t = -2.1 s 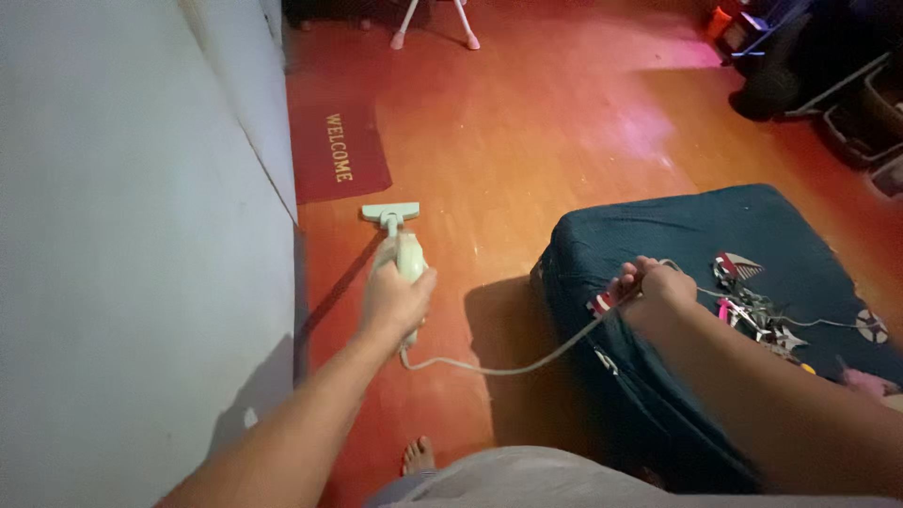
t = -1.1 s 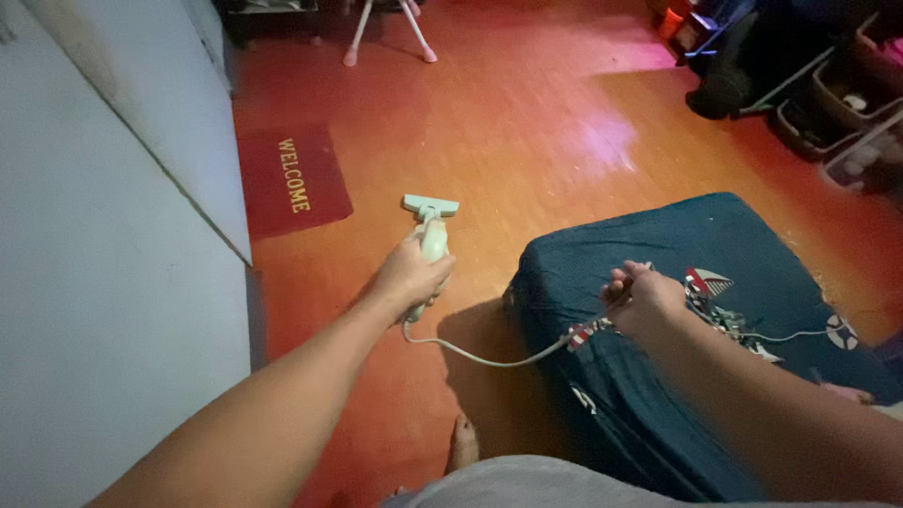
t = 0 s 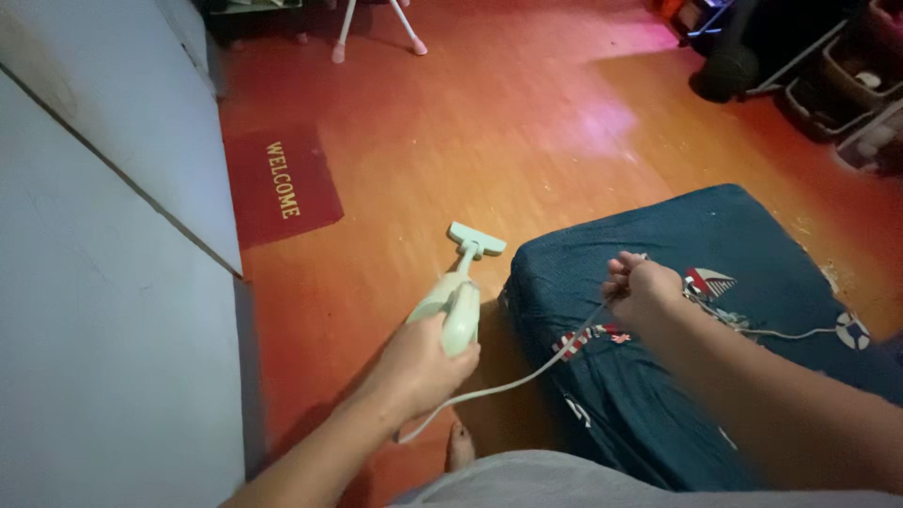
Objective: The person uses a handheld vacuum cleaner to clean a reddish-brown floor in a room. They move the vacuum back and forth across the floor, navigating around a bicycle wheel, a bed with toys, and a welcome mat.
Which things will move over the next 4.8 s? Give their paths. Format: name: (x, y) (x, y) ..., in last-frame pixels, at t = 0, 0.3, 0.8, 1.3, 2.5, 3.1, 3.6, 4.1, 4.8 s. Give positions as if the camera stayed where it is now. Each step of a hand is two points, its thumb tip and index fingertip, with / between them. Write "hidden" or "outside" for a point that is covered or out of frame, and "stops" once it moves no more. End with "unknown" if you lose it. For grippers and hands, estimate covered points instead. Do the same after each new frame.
mint green handheld vacuum cleaner: (451, 306) (452, 324) (461, 310) (441, 296) (417, 231) (428, 222) (450, 226) (472, 220) (500, 297)
white vacuum power cord: (522, 381) (527, 382) (533, 392) (550, 361) (535, 343) (534, 345) (741, 379) stops
left hand: (476, 347)/(457, 345) (481, 373)/(463, 370) (478, 334)/(456, 325) (446, 295)/(427, 309) (429, 223)/(418, 242) (441, 219)/(431, 229) (490, 252)/(481, 246) (492, 255)/(480, 253) (476, 280)/(486, 286)
right hand: (633, 260)/(619, 258) (638, 266)/(623, 264) (659, 254)/(647, 259) (704, 182)/(696, 180) (636, 190)/(613, 192) (541, 261)/(551, 270) (449, 207)/(444, 238) (470, 221)/(467, 239) (521, 300)/(532, 323)

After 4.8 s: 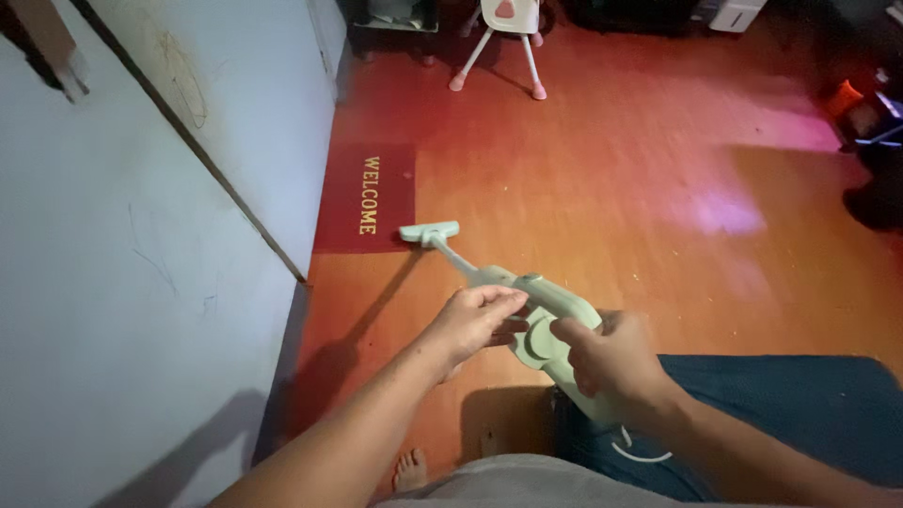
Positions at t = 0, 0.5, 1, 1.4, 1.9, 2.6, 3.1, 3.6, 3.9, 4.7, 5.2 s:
mint green handheld vacuum cleaner: (539, 317) (495, 288) (487, 263) (505, 273) (521, 303) (534, 336) (489, 298) (492, 257) (509, 272) (487, 225) (506, 178)
left hand: (519, 295)/(530, 304) (517, 308)/(520, 311) (518, 305)/(521, 305) (514, 307)/(513, 310) (509, 306)/(510, 311) (503, 311)/(507, 315) (496, 318)/(503, 320) (490, 296)/(488, 298) (489, 248)/(490, 250) (462, 234)/(463, 241) (498, 204)/(497, 212)
right hand: (559, 326)/(565, 353) (529, 303)/(542, 323) (510, 264)/(522, 278) (530, 272)/(546, 288) (554, 309)/(562, 327) (553, 340)/(561, 359) (522, 308)/(533, 329) (513, 254)/(526, 269) (523, 272)/(532, 289) (512, 223)/(527, 238) (530, 175)/(551, 187)

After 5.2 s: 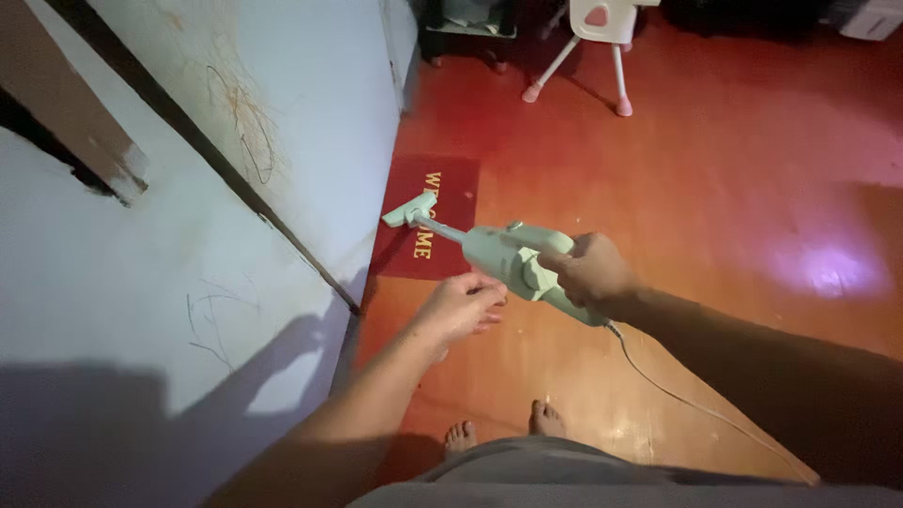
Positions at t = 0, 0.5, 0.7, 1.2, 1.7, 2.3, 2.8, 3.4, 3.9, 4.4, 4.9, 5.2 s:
mint green handheld vacuum cleaner: (514, 258) (564, 234) (572, 235) (606, 204) (625, 129) (583, 86) (594, 94) (596, 88) (574, 83) (555, 61) (541, 70) (540, 73)
white vacuum power cord: (691, 404) (691, 404) (691, 404) (691, 404) (691, 404) (691, 404) (691, 404) (691, 404) (691, 404) (691, 404) (541, 212) (558, 245)
left hand: (500, 289)/(501, 292) (534, 249)/(534, 256) (536, 236)/(536, 244) (558, 194)/(558, 202) (591, 145)/(585, 153) (596, 107)/(595, 119) (586, 97)/(580, 109) (584, 104)/(581, 115) (604, 106)/(598, 123) (659, 102)/(637, 121) (608, 168)/(600, 188) (629, 211)/(624, 230)
right hand: (543, 258)/(566, 277) (595, 228)/(617, 251) (607, 233)/(627, 253) (655, 204)/(662, 222) (652, 127)/(656, 137) (615, 75)/(617, 86) (620, 86)/(628, 96) (638, 71)/(642, 81) (618, 68)/(624, 73) (569, 62)/(584, 67) (540, 66)/(551, 67) (534, 56)/(543, 63)

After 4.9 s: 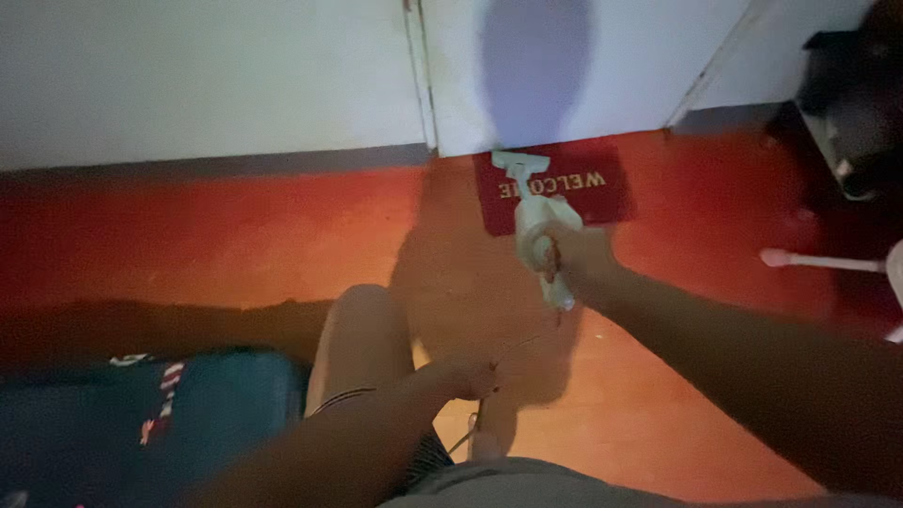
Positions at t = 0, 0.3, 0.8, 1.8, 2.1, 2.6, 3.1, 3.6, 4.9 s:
mint green handheld vacuum cleaner: (539, 230) (545, 236) (626, 251) (620, 249) (609, 210) (600, 188) (603, 207) (595, 231) (642, 253)
white vacuum power cord: (508, 353) (488, 391) (545, 358) (526, 311) (554, 285) (561, 269) (555, 274) (544, 283) (581, 265)
left hand: (509, 377)/(495, 379) (468, 413)/(453, 416) (455, 394)/(436, 410) (470, 342)/(460, 369) (490, 330)/(476, 353) (503, 318)/(487, 339) (492, 312)/(479, 338) (491, 316)/(480, 344) (498, 287)/(485, 304)
right hand: (544, 228)/(550, 242) (556, 220)/(560, 237) (657, 241)/(659, 254) (647, 235)/(650, 251) (631, 187)/(632, 203) (619, 153)/(620, 169) (618, 178)/(619, 194) (612, 210)/(614, 225) (664, 225)/(674, 240)

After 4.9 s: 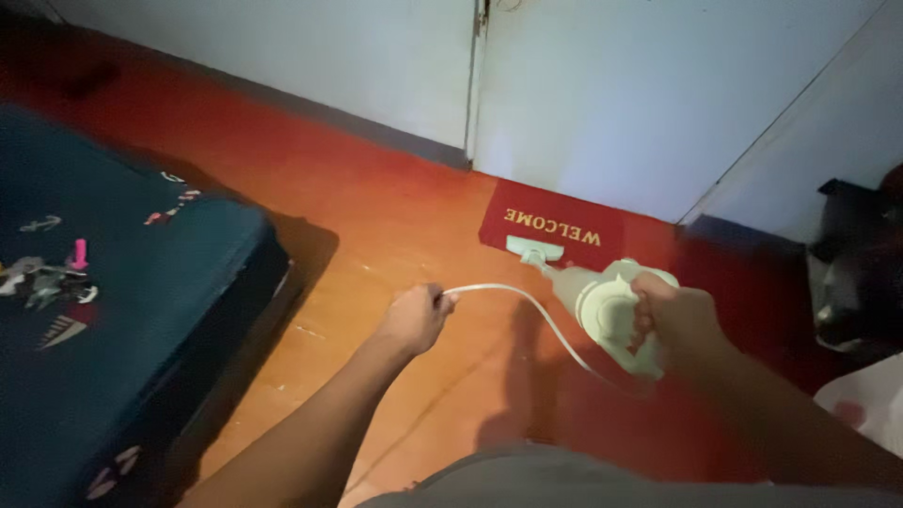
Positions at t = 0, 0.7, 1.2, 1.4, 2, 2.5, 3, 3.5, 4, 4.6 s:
mint green handheld vacuum cleaner: (607, 306) (659, 255) (648, 258) (632, 267) (618, 303) (610, 313) (610, 335) (643, 300) (661, 252) (640, 288)
white vacuum power cord: (526, 294) (550, 304) (547, 309) (537, 305) (528, 316) (524, 321) (521, 330) (538, 317) (557, 299) (544, 308)
left hand: (454, 296)/(441, 310) (457, 328)/(447, 345) (454, 337)/(444, 354) (452, 333)/(442, 350) (446, 336)/(436, 356) (447, 335)/(434, 355) (448, 335)/(438, 355) (452, 331)/(442, 350) (462, 329)/(450, 339) (460, 324)/(448, 336)
right hand: (635, 285)/(640, 302) (684, 231)/(683, 244) (673, 230)/(669, 240) (655, 240)/(655, 252) (639, 277)/(642, 289) (633, 299)/(636, 310) (644, 320)/(646, 339) (680, 289)/(677, 310) (688, 225)/(691, 235) (664, 269)/(665, 280)

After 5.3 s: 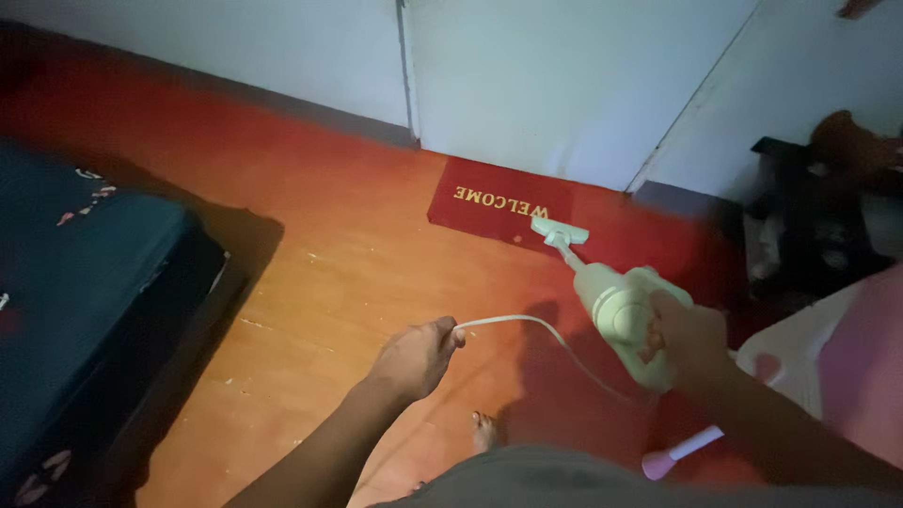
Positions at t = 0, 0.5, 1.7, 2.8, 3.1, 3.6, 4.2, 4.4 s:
mint green handheld vacuum cleaner: (621, 310) (607, 318) (632, 218) (634, 222) (634, 247) (626, 285) (643, 265) (648, 263)
white vacuum power cord: (533, 319) (517, 312) (544, 271) (547, 270) (548, 282) (549, 282) (554, 276) (559, 275)
left hand: (459, 331)/(452, 342) (459, 325)/(450, 337) (463, 314)/(451, 332) (472, 307)/(462, 325) (473, 309)/(462, 329) (483, 296)/(470, 317) (488, 294)/(472, 319) (491, 291)/(476, 316)
right hand: (653, 301)/(653, 315) (639, 311)/(639, 329) (652, 183)/(652, 191) (652, 188)/(652, 196) (651, 214)/(650, 229) (644, 257)/(648, 273) (664, 238)/(658, 259) (670, 236)/(662, 258)

